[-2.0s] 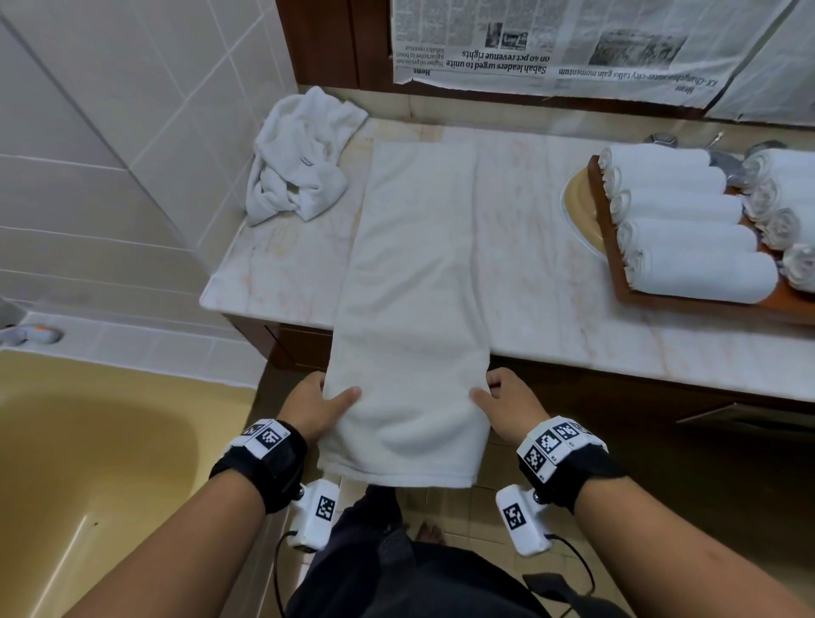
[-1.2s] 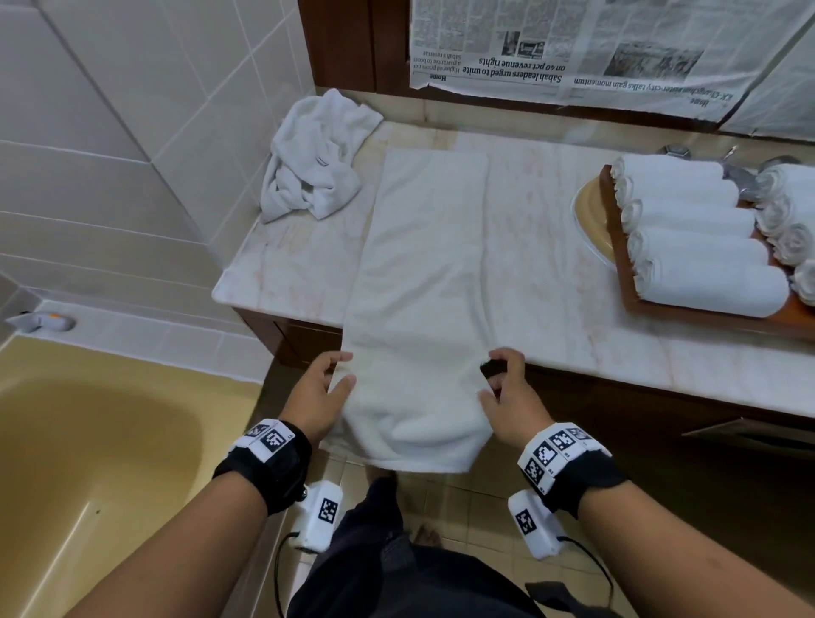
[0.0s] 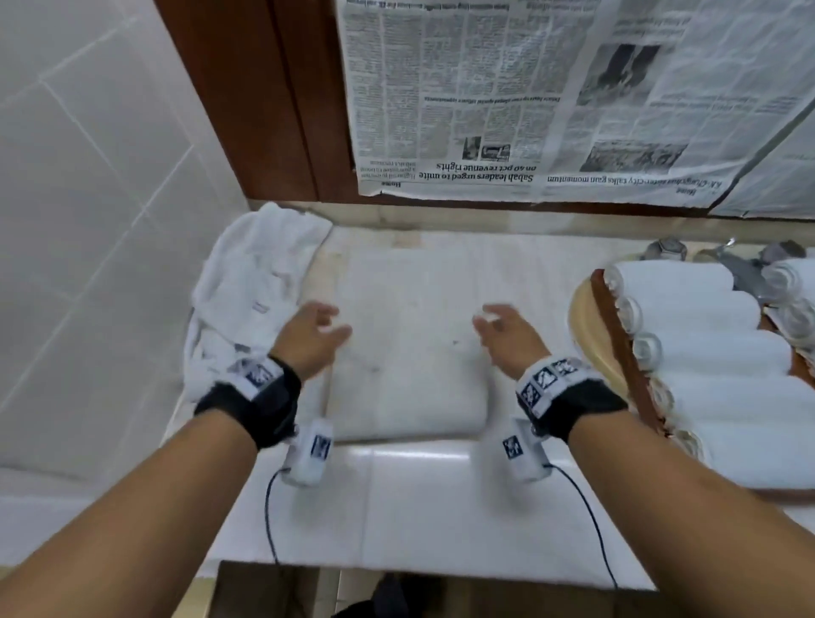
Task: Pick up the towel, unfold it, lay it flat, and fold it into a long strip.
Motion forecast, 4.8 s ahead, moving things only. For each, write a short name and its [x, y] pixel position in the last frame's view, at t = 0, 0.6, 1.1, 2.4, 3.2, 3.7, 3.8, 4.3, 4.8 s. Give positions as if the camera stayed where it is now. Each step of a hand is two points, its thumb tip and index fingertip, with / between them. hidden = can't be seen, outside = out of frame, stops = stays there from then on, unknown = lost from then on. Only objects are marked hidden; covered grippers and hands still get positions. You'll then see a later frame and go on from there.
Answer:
off-white hand towel: [410, 347] [408, 340] [415, 322] [563, 243] [466, 317] [456, 314] [456, 316] [457, 324] [465, 337]
left hand: [352, 335]/[338, 321] [363, 375]/[352, 384] [348, 326]/[353, 335] [393, 94]/[416, 84] [402, 188]/[353, 167] [402, 359]/[372, 348] [404, 362]/[378, 360] [401, 381]/[387, 385] [397, 401]/[374, 405]
right hand: [470, 326]/[482, 317] [456, 356]/[485, 370] [479, 298]/[477, 321] [777, 92]/[732, 139] [555, 187]/[561, 186] [504, 373]/[530, 359] [502, 381]/[528, 366] [516, 387]/[523, 385] [530, 400]/[538, 402]

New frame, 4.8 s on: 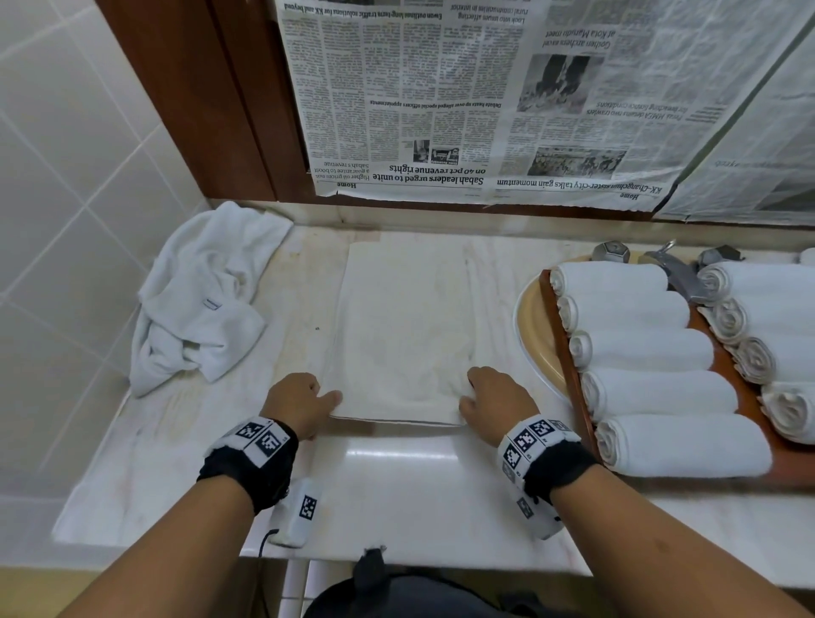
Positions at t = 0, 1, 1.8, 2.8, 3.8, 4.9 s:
off-white hand towel: [405, 334] [428, 404] [436, 374] [435, 396] [429, 436] [419, 438]
left hand: [338, 396]/[311, 400] [369, 346]/[376, 352] [368, 326]/[374, 334] [375, 443]/[352, 454] [377, 587]/[385, 527] [354, 522]/[345, 522]
right hand: [467, 395]/[474, 397] [493, 343]/[499, 353] [520, 330]/[520, 321] [506, 472]/[507, 476] [505, 591]/[494, 548] [499, 548]/[483, 536]

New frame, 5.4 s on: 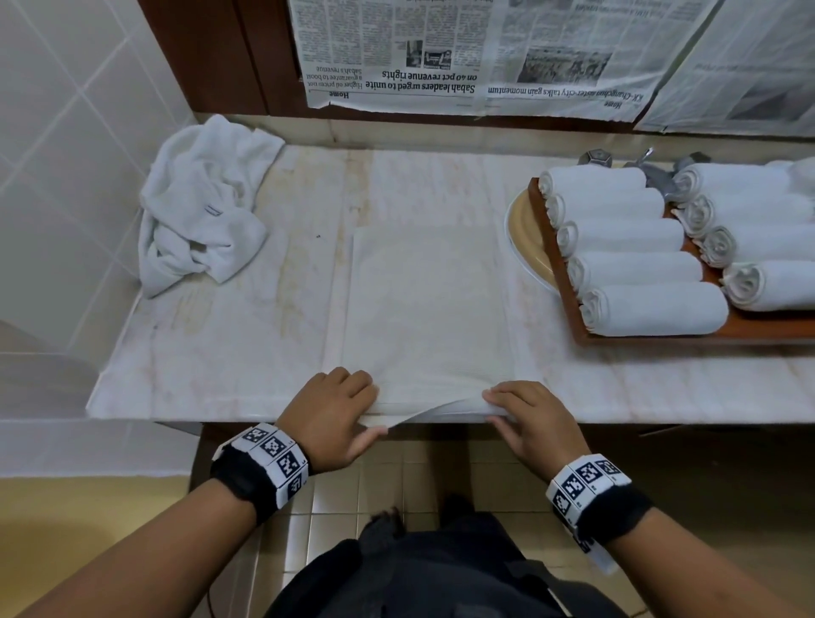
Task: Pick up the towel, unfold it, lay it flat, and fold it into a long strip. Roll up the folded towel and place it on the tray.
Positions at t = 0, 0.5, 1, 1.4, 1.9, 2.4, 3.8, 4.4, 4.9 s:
off-white hand towel: [427, 325] [427, 327] [426, 327] [426, 328] [425, 328] [425, 328] [425, 326] [419, 330] [421, 344]
left hand: [377, 430]/[369, 404] [374, 406]/[370, 408] [373, 426]/[374, 418] [367, 418]/[378, 405] [379, 416]/[377, 385] [373, 379]/[359, 378] [376, 395]/[375, 371] [379, 350]/[369, 364] [364, 359]/[353, 354]
right hand: [492, 421]/[488, 397] [497, 409]/[489, 394] [496, 397]/[487, 387] [496, 394]/[488, 385] [495, 394]/[488, 385] [492, 361]/[498, 371] [484, 349]/[484, 356] [477, 380]/[483, 369] [470, 343]/[484, 369]

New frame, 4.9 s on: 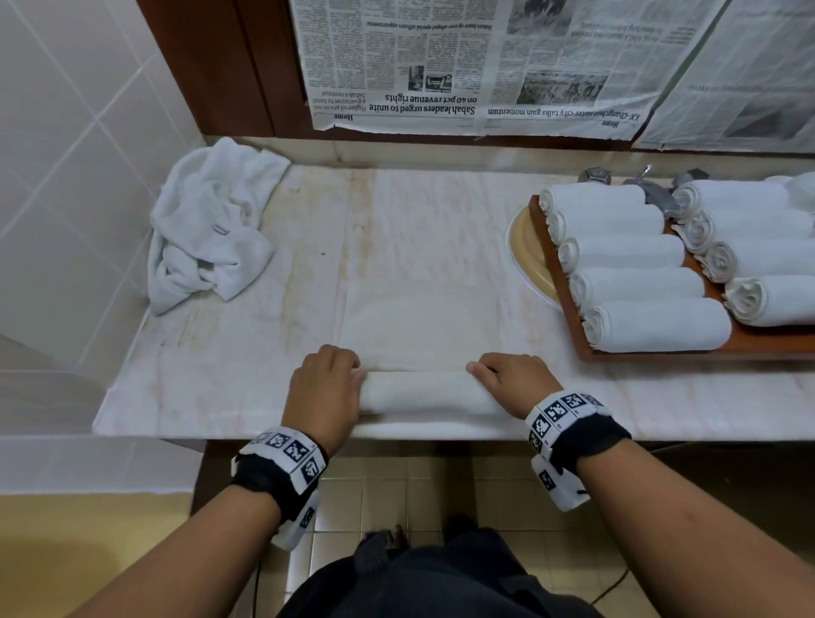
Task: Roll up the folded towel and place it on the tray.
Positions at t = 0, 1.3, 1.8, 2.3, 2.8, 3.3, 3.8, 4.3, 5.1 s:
off-white hand towel: [424, 361] [418, 359] [415, 368] [419, 367] [420, 365] [422, 377] [427, 385] [429, 388] [425, 375]
left hand: [367, 376]/[357, 371] [415, 398]/[379, 379] [417, 387]/[389, 374] [415, 403]/[387, 362] [420, 392]/[390, 368] [414, 419]/[388, 370] [414, 435]/[402, 373] [400, 416]/[382, 368] [407, 416]/[391, 356]
right hand: [473, 359]/[487, 385] [456, 362]/[450, 358] [443, 391]/[438, 372] [455, 396]/[446, 364] [466, 399]/[451, 357] [452, 396]/[445, 366] [455, 404]/[444, 367] [477, 410]/[466, 369] [445, 385]/[439, 355]

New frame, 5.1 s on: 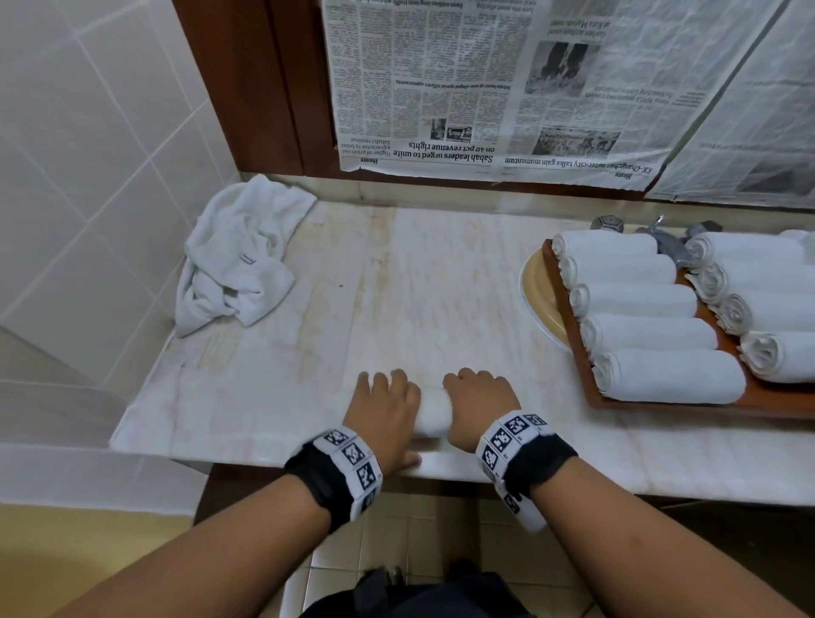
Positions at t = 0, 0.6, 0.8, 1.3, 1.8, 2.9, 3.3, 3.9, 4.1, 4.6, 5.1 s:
off-white hand towel: [433, 412] [435, 411] [440, 429] [628, 526] outside outside outside outside stops
left hand: [413, 452]/[401, 390] [404, 445]/[393, 396] [407, 463]/[397, 407] [541, 531]/[537, 478] outside [803, 441]/[784, 386] [813, 434]/[782, 379] outside/[758, 373] outside/[760, 363] outside/[800, 360] outside/[814, 370]
right hand: [452, 423]/[448, 393] [476, 435]/[462, 385] [483, 454]/[469, 400] [625, 554]/[614, 494] outside outside outside outside outside outside outside

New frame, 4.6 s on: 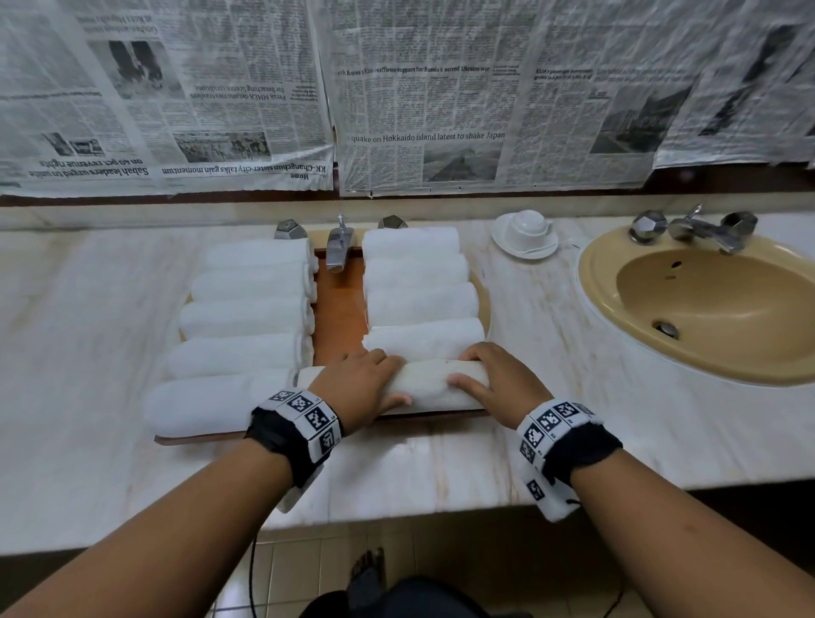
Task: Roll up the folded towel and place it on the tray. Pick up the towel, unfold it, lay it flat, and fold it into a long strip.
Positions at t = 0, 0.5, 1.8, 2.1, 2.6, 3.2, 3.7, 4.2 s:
left hand: [413, 397]/[401, 362] [409, 419]/[402, 372] [397, 408]/[413, 380] [381, 413]/[403, 383] [101, 486]/[112, 477] outside outside outside
right hand: [449, 377]/[460, 366] [453, 377]/[472, 368] [467, 372]/[494, 344] [469, 403]/[459, 370] [218, 477]/[213, 472] outside outside outside

